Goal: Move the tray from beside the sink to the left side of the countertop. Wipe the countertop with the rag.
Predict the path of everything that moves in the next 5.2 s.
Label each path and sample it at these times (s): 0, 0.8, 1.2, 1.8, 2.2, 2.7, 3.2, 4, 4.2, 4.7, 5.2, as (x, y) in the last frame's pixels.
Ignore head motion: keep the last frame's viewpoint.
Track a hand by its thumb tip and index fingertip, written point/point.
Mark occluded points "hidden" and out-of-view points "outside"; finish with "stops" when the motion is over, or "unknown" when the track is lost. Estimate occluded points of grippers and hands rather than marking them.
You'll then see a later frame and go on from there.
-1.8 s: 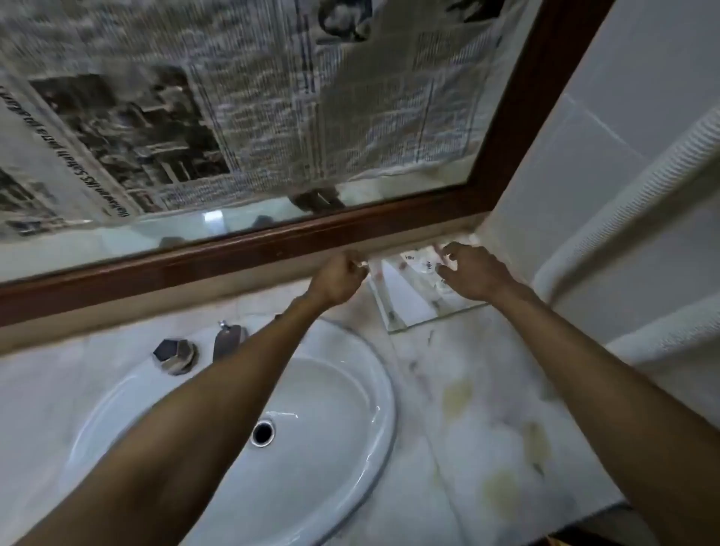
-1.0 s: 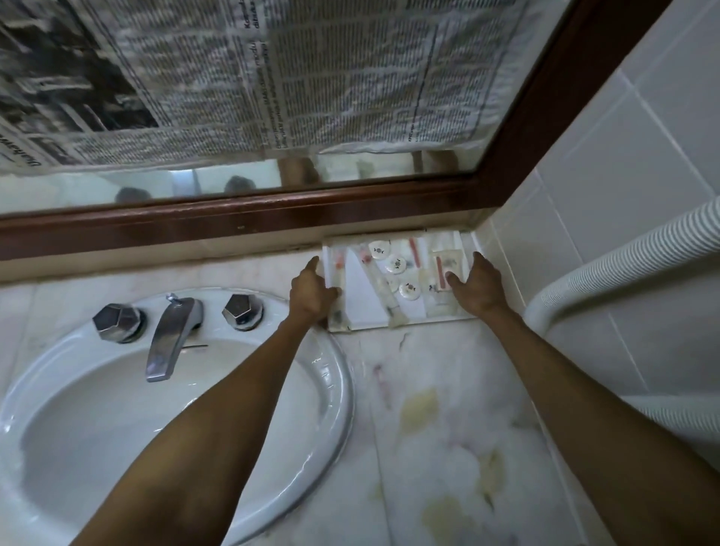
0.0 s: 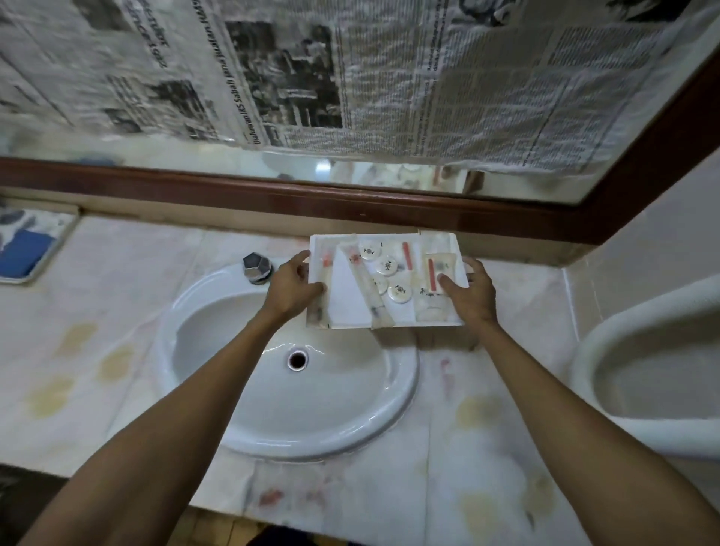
white tray of toiletries: (386, 280) (100, 328) outside outside outside outside outside outside stops
blue rag: (22, 253) (22, 253) (22, 253) (22, 253) (22, 253) (22, 253) (22, 253) (22, 253) (22, 253) (30, 255) outside
left hand: (321, 284)/(310, 252) outside outside outside outside outside outside outside outside (29, 247)/(19, 227) (1, 205)/outside
right hand: (439, 278)/(459, 263) (145, 304)/(172, 275) outside/(10, 279) outside outside outside outside outside (27, 240)/(44, 237) (83, 248)/(101, 237) (91, 246)/(113, 239)

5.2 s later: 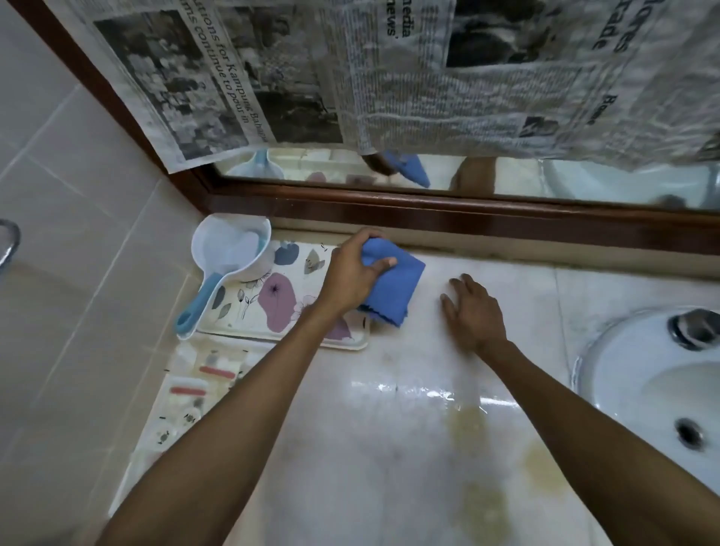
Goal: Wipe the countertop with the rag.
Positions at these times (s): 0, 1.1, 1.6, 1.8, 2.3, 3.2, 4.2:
blue rag: (389, 280) (432, 280) (423, 289) (496, 302) (489, 307) (495, 333) (472, 419)
left hand: (394, 258)/(386, 243) (459, 280)/(448, 255) (443, 290)/(441, 267) (533, 314)/(521, 284) (520, 311)/(506, 280) (520, 345)/(523, 314) (507, 441)/(509, 402)
right hand: (447, 298)/(455, 285) (555, 328)/(561, 311) (580, 326)/(576, 315) (588, 324)/(579, 313) (597, 341)/(585, 324) (616, 364)/(604, 344) (526, 364)/(529, 336)

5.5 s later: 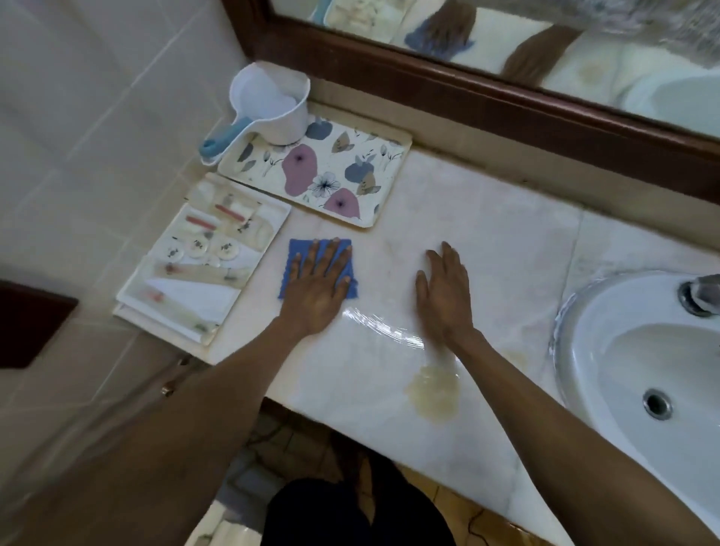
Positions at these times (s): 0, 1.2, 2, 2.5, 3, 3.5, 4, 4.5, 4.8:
blue rag: (319, 269) (296, 304) (349, 367) (397, 401) (410, 444) (425, 456) (454, 477) (504, 370) (431, 353)
left hand: (344, 277)/(342, 249) (323, 310)/(318, 278) (371, 385)/(388, 355) (424, 418)/(426, 378) (433, 458)/(442, 419) (449, 467)/(458, 427) (482, 497)/(491, 453) (530, 378)/(530, 346) (458, 366)/(460, 330)
right hand: (425, 273)/(434, 253) (367, 292)/(375, 268) (500, 346)/(505, 322) (614, 409)/(601, 405) (617, 405)/(606, 420) (615, 406)/(602, 408) (616, 405)/(605, 410) (617, 404)/(604, 417) (616, 403)/(600, 410)

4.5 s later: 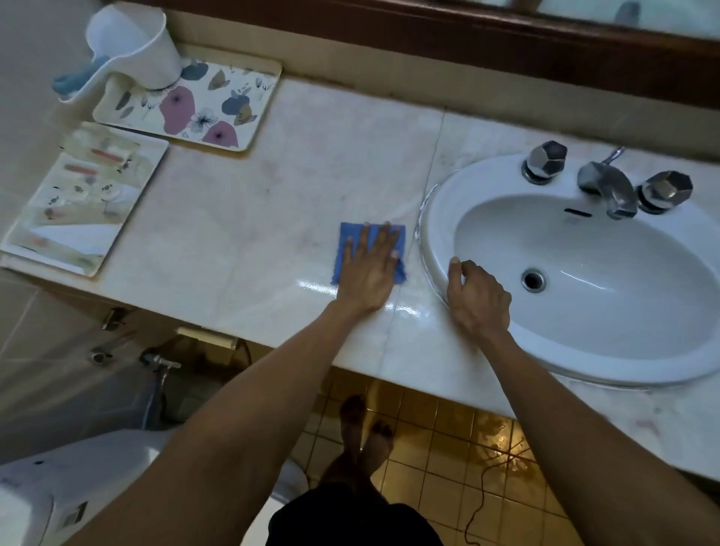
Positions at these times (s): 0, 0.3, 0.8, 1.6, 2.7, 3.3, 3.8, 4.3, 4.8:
blue rag: (370, 253) (303, 248) (336, 302) (329, 263) (489, 391) (513, 405) (603, 436) outside outside
left hand: (390, 254)/(391, 229) (327, 255)/(330, 226) (354, 321)/(373, 292) (355, 272)/(355, 240) (529, 397)/(509, 356) (551, 401)/(519, 363) (647, 447)/(617, 398) outside outside
right hand: (460, 260)/(461, 281) (460, 261)/(460, 277) (459, 260)/(457, 276) (474, 284)/(477, 298) (591, 365)/(581, 353) (649, 381)/(640, 358) outside outside outside

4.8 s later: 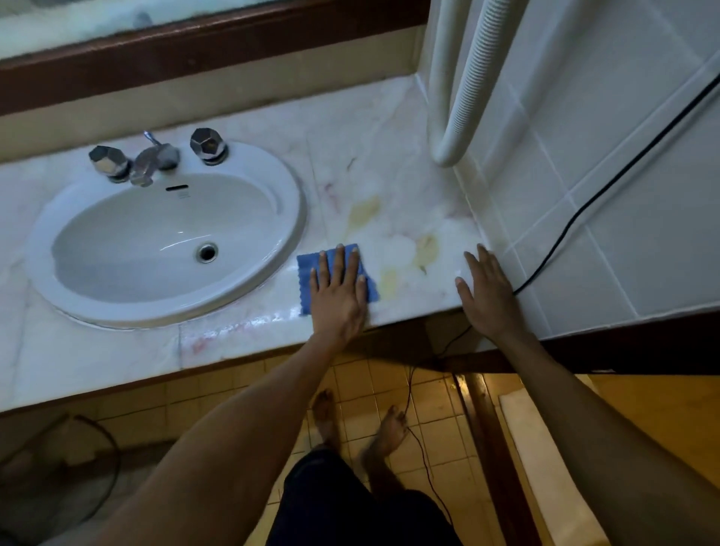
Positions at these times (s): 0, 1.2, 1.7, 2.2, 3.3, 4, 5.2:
blue rag: (335, 279) (411, 246) (410, 237) (431, 256) (372, 217) (353, 210) (327, 155)
left hand: (361, 278)/(350, 250) (434, 244)/(434, 223) (435, 246)/(438, 219) (453, 272)/(470, 249) (398, 224)/(399, 197) (371, 222)/(383, 198) (347, 152)/(342, 132)
right hand: (460, 280)/(469, 254) (490, 306)/(489, 281) (491, 313)/(492, 291) (494, 309)/(491, 293) (430, 234)/(447, 218) (428, 230)/(447, 213) (394, 176)/(409, 161)

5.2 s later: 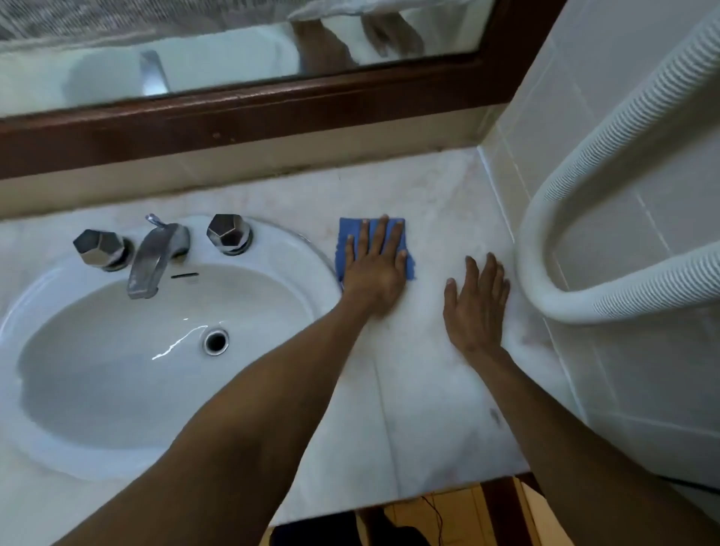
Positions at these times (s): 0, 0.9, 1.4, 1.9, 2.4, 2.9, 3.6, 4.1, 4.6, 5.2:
blue rag: (375, 249) (372, 195) (436, 175) (452, 180) (448, 184) (402, 222) (371, 394) (269, 510) outside outside
left hand: (401, 251)/(393, 221) (393, 209)/(402, 183) (459, 187)/(469, 164) (477, 195)/(485, 170) (468, 201)/(486, 182) (426, 235)/(436, 211) (401, 411)/(408, 369) (296, 514)/(305, 468) outside outside
right hand: (456, 283)/(474, 264) (449, 249)/(469, 234) (448, 248)/(470, 232) (448, 248)/(470, 233) (448, 249)/(469, 233) (449, 252)/(469, 236) (458, 367)/(461, 338) (338, 399)/(331, 376) (104, 484)/(112, 469) outside

